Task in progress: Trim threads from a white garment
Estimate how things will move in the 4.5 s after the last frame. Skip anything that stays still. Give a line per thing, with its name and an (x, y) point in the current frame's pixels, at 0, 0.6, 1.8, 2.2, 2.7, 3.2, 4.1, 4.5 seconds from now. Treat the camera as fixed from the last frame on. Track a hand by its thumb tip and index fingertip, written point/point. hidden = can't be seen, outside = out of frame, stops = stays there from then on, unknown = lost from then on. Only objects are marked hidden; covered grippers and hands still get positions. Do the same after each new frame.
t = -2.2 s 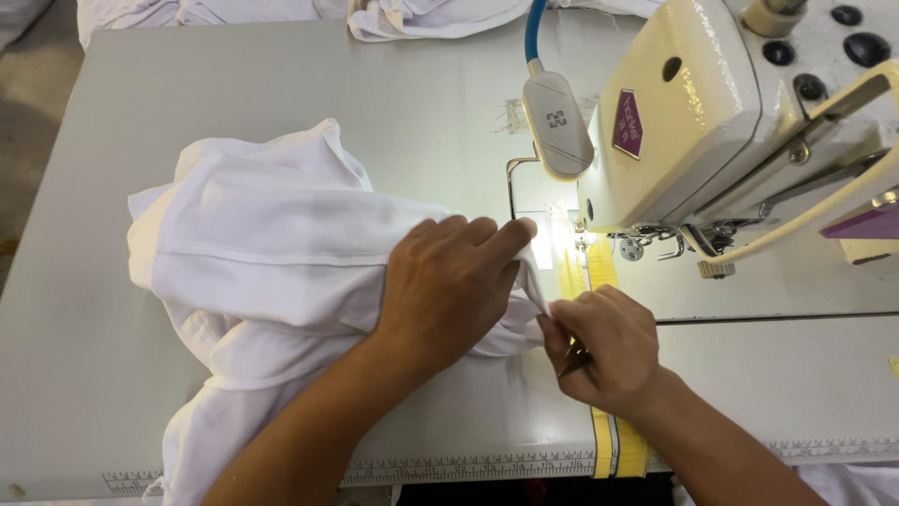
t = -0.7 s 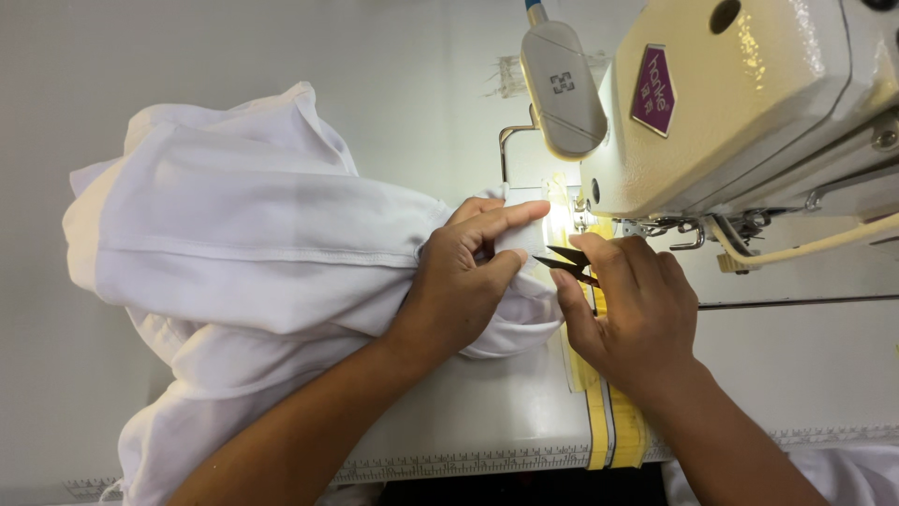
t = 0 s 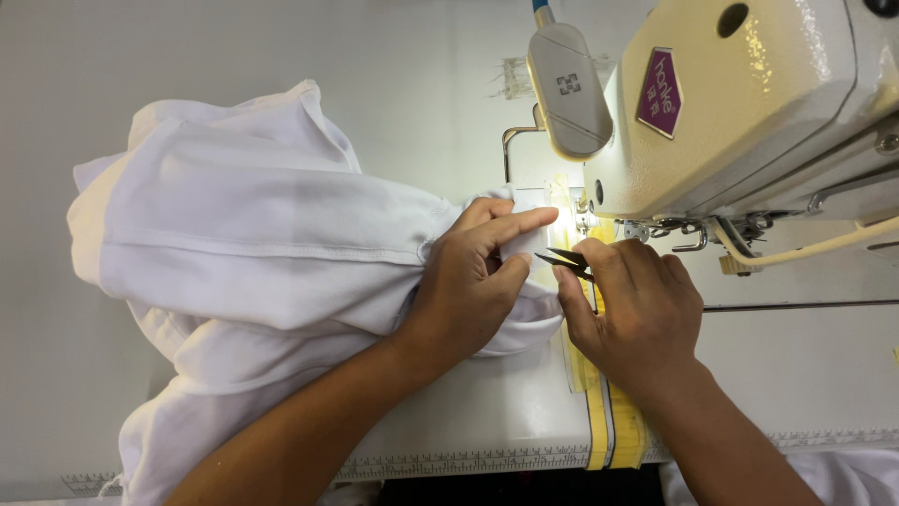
left hand: (515, 256)/(554, 209) (516, 261)/(562, 218) (518, 264)/(567, 227) (532, 252)/(561, 226) (519, 257)/(560, 220) (522, 261)/(564, 223) (551, 269)/(578, 238) (547, 268)/(565, 234)
right hand: (568, 259)/(584, 251) (569, 263)/(581, 259) (568, 266)/(581, 265) (570, 265)/(583, 259) (573, 259)/(586, 256) (576, 257)/(589, 255) (560, 288)/(572, 285) (556, 284)/(575, 266)

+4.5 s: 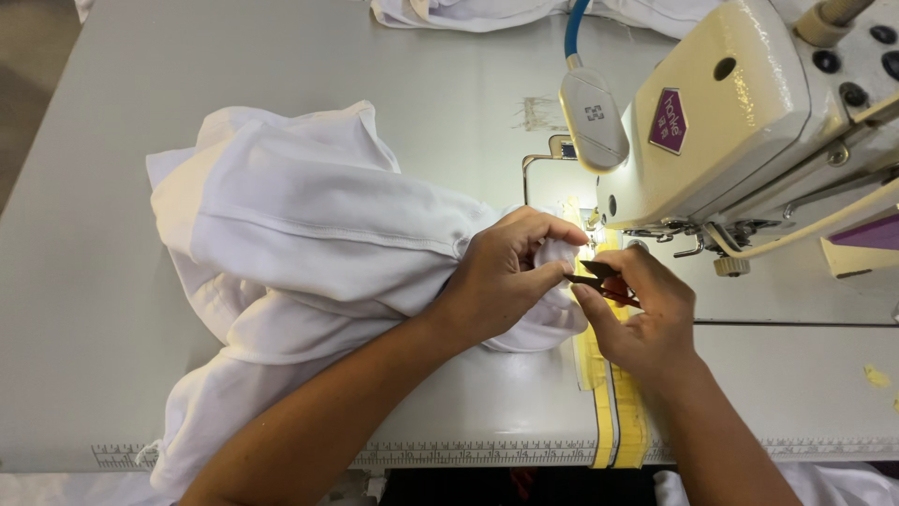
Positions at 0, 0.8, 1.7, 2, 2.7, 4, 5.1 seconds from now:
red thread snips with black blades: (610, 285) (624, 283) (622, 296) (619, 292) (633, 277) (772, 364) (772, 364)
left hand: (568, 266)/(584, 237) (576, 280)/(587, 236) (558, 262)/(583, 217) (559, 265)/(593, 226) (568, 263)/(576, 204) (534, 266)/(555, 192) (544, 266)/(559, 190)
right hand: (572, 284)/(589, 270) (578, 282)/(597, 264) (569, 280)/(585, 268) (582, 268)/(581, 273) (593, 276)/(602, 265) (604, 310)/(612, 290) (588, 260)/(573, 268)

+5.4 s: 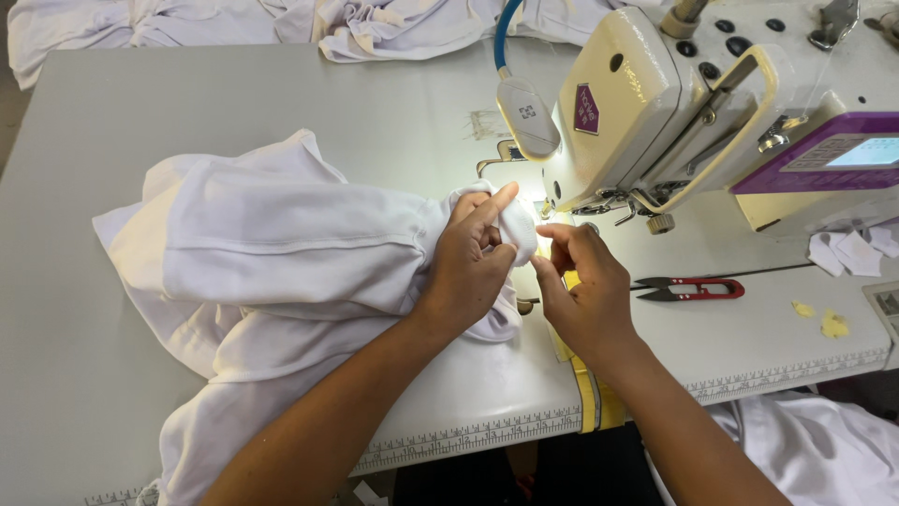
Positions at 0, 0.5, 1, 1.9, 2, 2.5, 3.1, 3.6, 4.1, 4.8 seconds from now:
white garment: (295, 274) (297, 272) (297, 272) (295, 275) (295, 274) (296, 275) (295, 276) (296, 282) (248, 286) (271, 268)
left hand: (503, 250)/(509, 185) (504, 251)/(509, 188) (506, 244)/(507, 181) (502, 232)/(504, 184) (504, 233)/(506, 186) (507, 237)/(510, 186) (508, 237)/(510, 188) (480, 237)/(485, 196) (430, 194)/(433, 142) (469, 184)/(466, 182)
right hand: (537, 252)/(539, 238) (539, 261)/(530, 259) (537, 254)/(538, 240) (532, 250)/(528, 251) (532, 254)/(528, 255) (530, 255)/(534, 237) (536, 257)/(529, 262) (518, 281)/(515, 286) (463, 272)/(492, 230) (482, 232)/(482, 223)

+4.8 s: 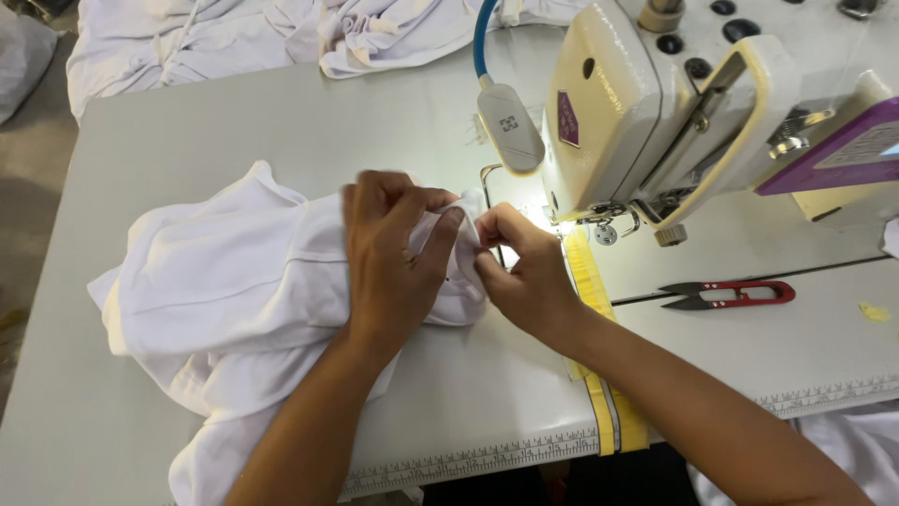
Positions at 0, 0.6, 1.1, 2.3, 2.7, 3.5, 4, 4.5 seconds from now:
white garment: (260, 311) (302, 296) (308, 296) (316, 296) (307, 302) (290, 305) (292, 295) (292, 296)
red thread snips with black blades: (729, 295) (729, 295) (729, 295) (729, 295) (718, 295) (536, 265) stops
left hand: (454, 209)/(451, 207) (484, 230)/(473, 251) (479, 221)/(485, 215) (507, 265)/(522, 237) (507, 267)/(522, 239) (481, 248)/(491, 219) stops
right hand: (485, 249)/(482, 241) (524, 267)/(515, 275) (520, 268)/(516, 272) (530, 264)/(523, 254) (707, 311)/(693, 273) (512, 272)/(517, 252) (514, 265)/(517, 251) (516, 262)/(522, 247)

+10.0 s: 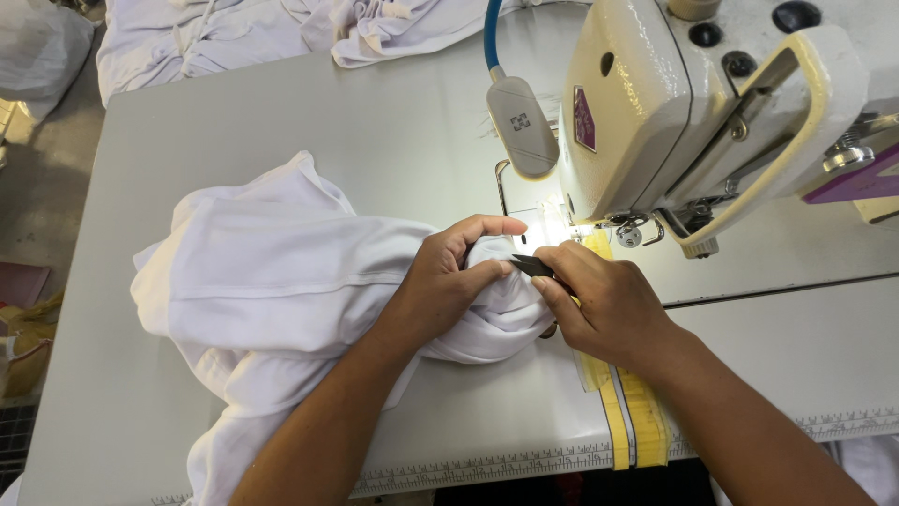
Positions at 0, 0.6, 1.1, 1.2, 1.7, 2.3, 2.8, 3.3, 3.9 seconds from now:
red thread snips with black blades: (558, 275) (564, 269) (571, 287) (569, 289) (563, 301) (578, 288) (589, 265) (580, 272) (587, 269)
left hand: (506, 270)/(520, 232) (509, 269)/(522, 230) (515, 270)/(531, 234) (516, 273)/(533, 238) (516, 279)/(537, 247) (513, 257)/(533, 228) (483, 254)/(490, 242) (461, 220)/(472, 242) (474, 241)/(470, 222)

